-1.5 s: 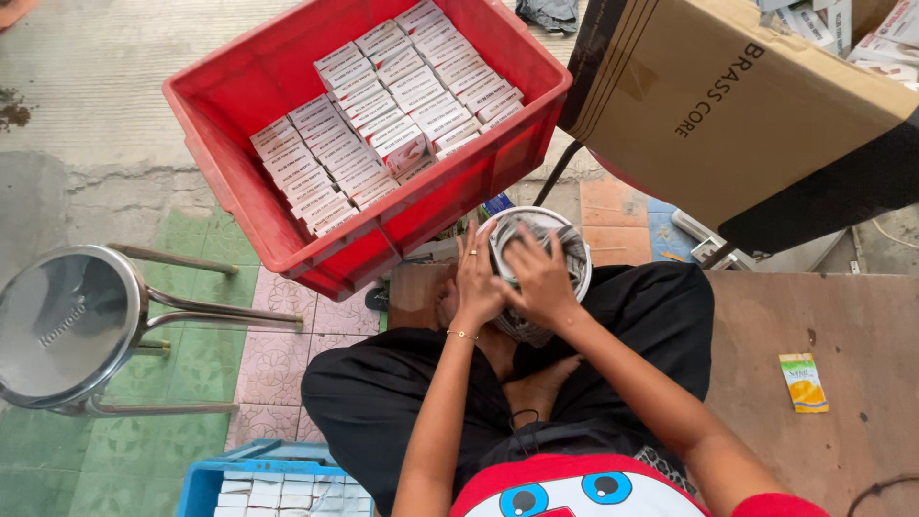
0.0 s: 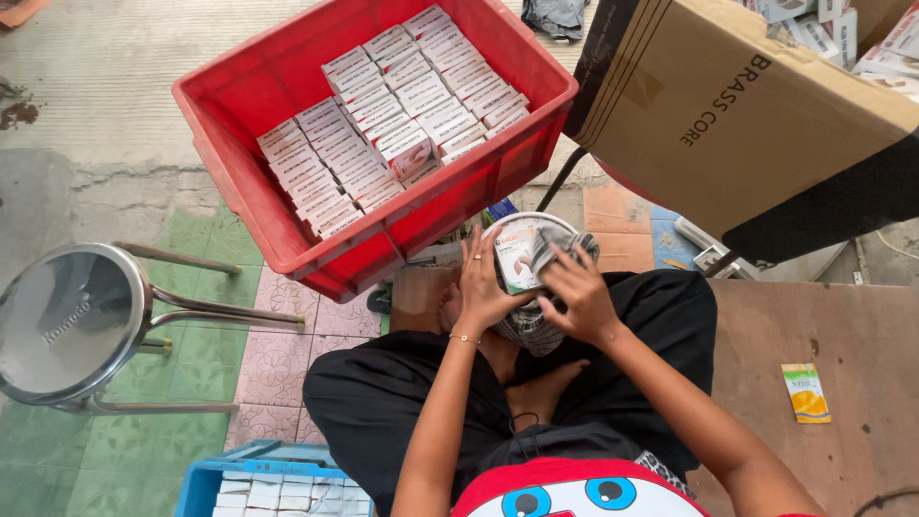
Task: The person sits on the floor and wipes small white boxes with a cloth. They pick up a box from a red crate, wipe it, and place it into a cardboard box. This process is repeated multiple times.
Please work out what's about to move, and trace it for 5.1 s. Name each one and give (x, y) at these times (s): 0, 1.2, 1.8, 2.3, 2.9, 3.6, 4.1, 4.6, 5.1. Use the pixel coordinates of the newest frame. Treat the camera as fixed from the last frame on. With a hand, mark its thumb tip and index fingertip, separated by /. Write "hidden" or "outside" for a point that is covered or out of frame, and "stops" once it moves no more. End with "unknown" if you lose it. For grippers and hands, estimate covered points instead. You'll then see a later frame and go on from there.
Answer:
grey checked cloth: (553, 280) (557, 298) (549, 294) (544, 287) (546, 291) (548, 296) (546, 294) (546, 303) (544, 294)
small white box with green trim: (518, 264) (537, 251) (519, 259) (518, 263) (512, 262) (517, 264) (510, 266) (523, 260) (514, 254)
left hand: (538, 296)/(498, 228) (550, 292)/(526, 224) (539, 294)/(509, 225) (548, 304)/(518, 227) (535, 294)/(513, 227) (537, 294)/(508, 225) (537, 297)/(515, 225) stops
right hand: (536, 299)/(535, 272) (565, 239)/(581, 249) (529, 280)/(511, 242) (526, 301)/(505, 257) (515, 288)/(504, 274) (529, 260)/(511, 255) (521, 299)/(507, 295) (537, 278)/(514, 258) (537, 291)/(515, 293)

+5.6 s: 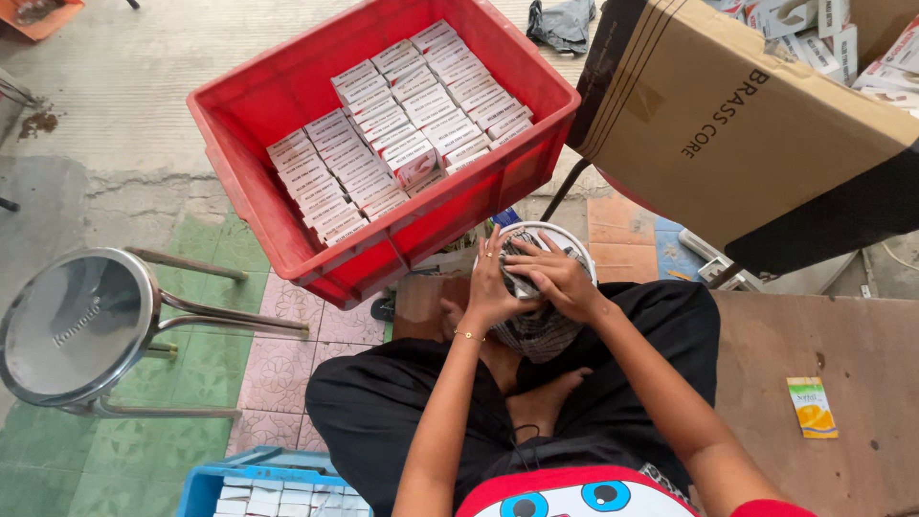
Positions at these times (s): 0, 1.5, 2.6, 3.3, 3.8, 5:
grey checked cloth: (543, 302) (548, 295) (559, 282) (552, 282) (558, 294) (547, 280)
left hand: (540, 302)/(512, 238) (532, 300)/(504, 238) (544, 310)/(498, 240) (525, 302)/(500, 238) (530, 302)/(499, 237) (520, 298)/(497, 238)
right hand: (534, 273)/(507, 272) (526, 284)/(517, 271) (511, 313)/(509, 270) (520, 330)/(513, 302) (508, 268)/(514, 242) (506, 318)/(504, 284)

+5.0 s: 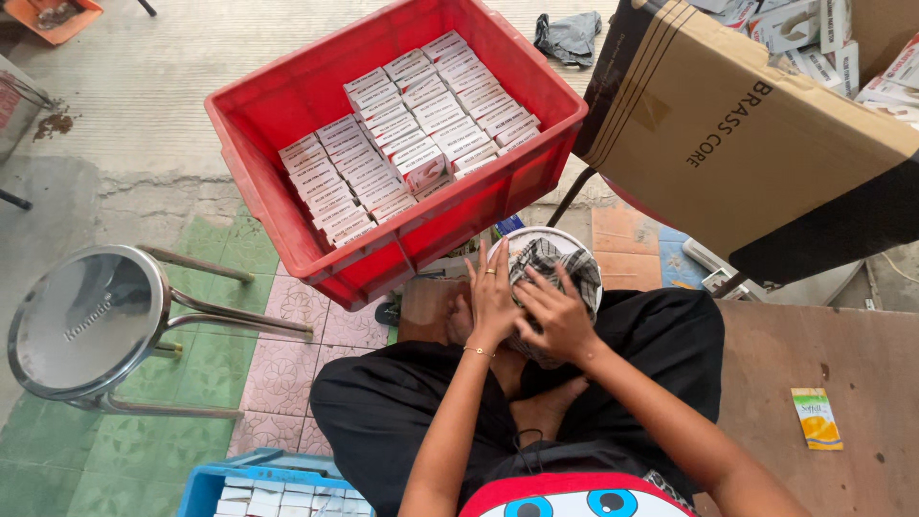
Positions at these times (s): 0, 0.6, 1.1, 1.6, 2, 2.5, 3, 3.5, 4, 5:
grey checked cloth: (554, 284) (560, 288) (562, 294) (562, 292) (557, 291) (566, 304) (556, 318) (551, 313) (554, 306) (557, 307)
small white box with green trim: (523, 273) (525, 268) (526, 272) (526, 271) (531, 274) (551, 267) (540, 268) (531, 274) (532, 267) (536, 276)
left hand: (527, 303)/(505, 243) (535, 303)/(507, 242) (536, 303)/(510, 242) (533, 302)/(513, 245) (546, 318)/(512, 245) (564, 300)/(546, 228) (562, 297)/(521, 223) (557, 312)/(517, 228) (550, 309)/(525, 223) (559, 311)/(535, 239)
right hand: (513, 321)/(511, 287) (527, 322)/(520, 299) (514, 288)/(518, 252) (517, 282)/(527, 250) (521, 304)/(520, 276) (601, 252)/(602, 240) (572, 279)/(557, 269) (557, 282)/(535, 250) (563, 334)/(535, 298) (560, 300)/(532, 273)

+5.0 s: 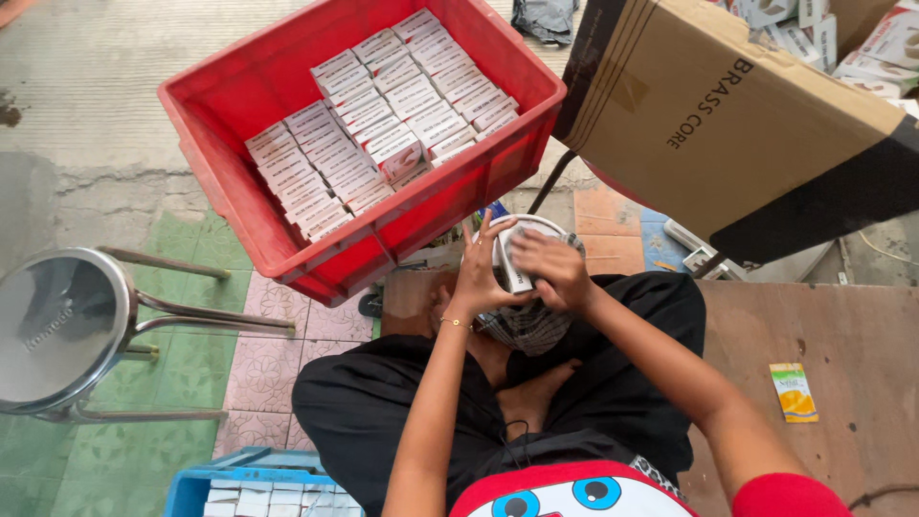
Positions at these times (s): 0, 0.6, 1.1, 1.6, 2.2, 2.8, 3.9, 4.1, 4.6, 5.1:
grey checked cloth: (537, 296) (536, 292) (534, 299) (530, 292) (542, 296) (534, 294) (539, 282) (544, 289) (540, 275) (539, 282)
small white box with green trim: (515, 264) (516, 263) (515, 263) (508, 264) (516, 261) (508, 267) (501, 269) (497, 266) (499, 268) (501, 261)
left hand: (540, 299)/(513, 227) (536, 303)/(517, 226) (535, 302)/(513, 230) (533, 302)/(519, 229) (537, 302)/(513, 229) (533, 299)/(514, 227) (525, 310)/(479, 230) (518, 296)/(477, 231) stops
right hand: (540, 289)/(511, 262) (536, 320)/(507, 265) (537, 286)/(511, 240) (526, 314)/(497, 272) (537, 276)/(509, 236) (524, 308)/(495, 274) (491, 307)/(491, 260) (497, 268)/(501, 227) (478, 317)/(481, 258) (508, 319)/(513, 267)

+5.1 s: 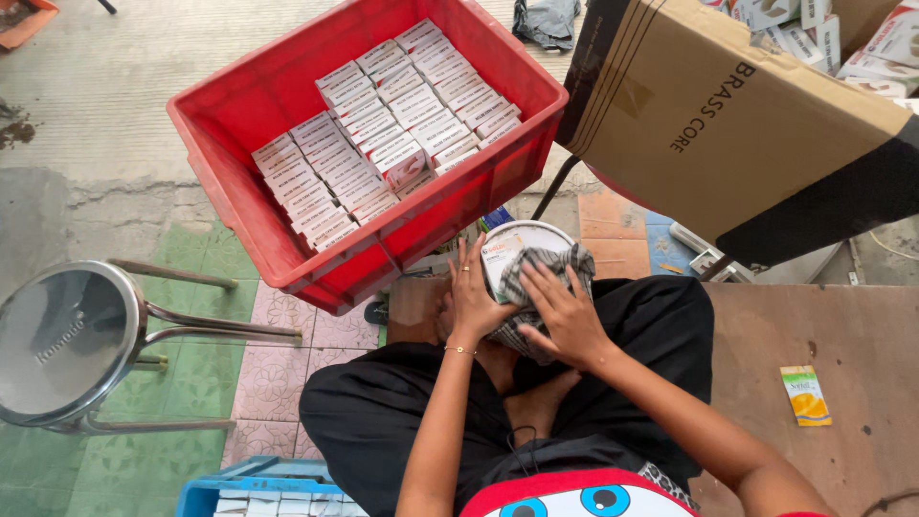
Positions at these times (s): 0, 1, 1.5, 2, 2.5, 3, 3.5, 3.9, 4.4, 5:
small white box with green trim: (507, 269) (515, 269) (510, 274) (497, 254) (524, 282) (502, 240) (422, 145) (410, 170) stops
left hand: (522, 305)/(483, 237) (522, 264)/(487, 217) (519, 307)/(460, 255) (495, 261)/(462, 230) (525, 294)/(466, 247) (501, 263)/(443, 210) (419, 169)/(377, 145) (404, 151)/(397, 180) (416, 173)/(390, 183) (416, 196)/(385, 164)
right hand: (514, 327)/(519, 275) (554, 306)/(540, 290) (547, 295)/(548, 262) (527, 266)/(526, 239) (551, 298)/(564, 257) (520, 248)/(530, 202) (459, 157)/(456, 123) (412, 147)/(416, 149) (415, 157)/(425, 158) (417, 183)/(415, 188)

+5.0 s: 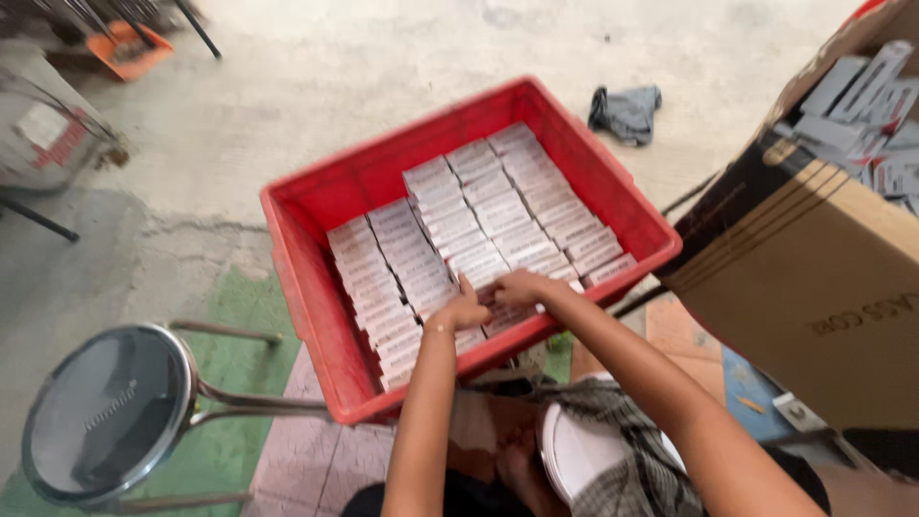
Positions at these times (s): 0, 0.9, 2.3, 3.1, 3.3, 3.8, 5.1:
small white box with red trim: (872, 80) (872, 80) (897, 61) outside outside (899, 286) (603, 433)
left hand: (494, 321)/(462, 275) (479, 302)/(442, 267) outside/(914, 29) outside outside (868, 403)/(829, 300) (620, 481)/(567, 381)
right hand: (491, 296)/(486, 296) (488, 301)/(488, 297) (855, 90)/(861, 85) outside outside (845, 359)/(885, 271) (642, 388)/(658, 389)

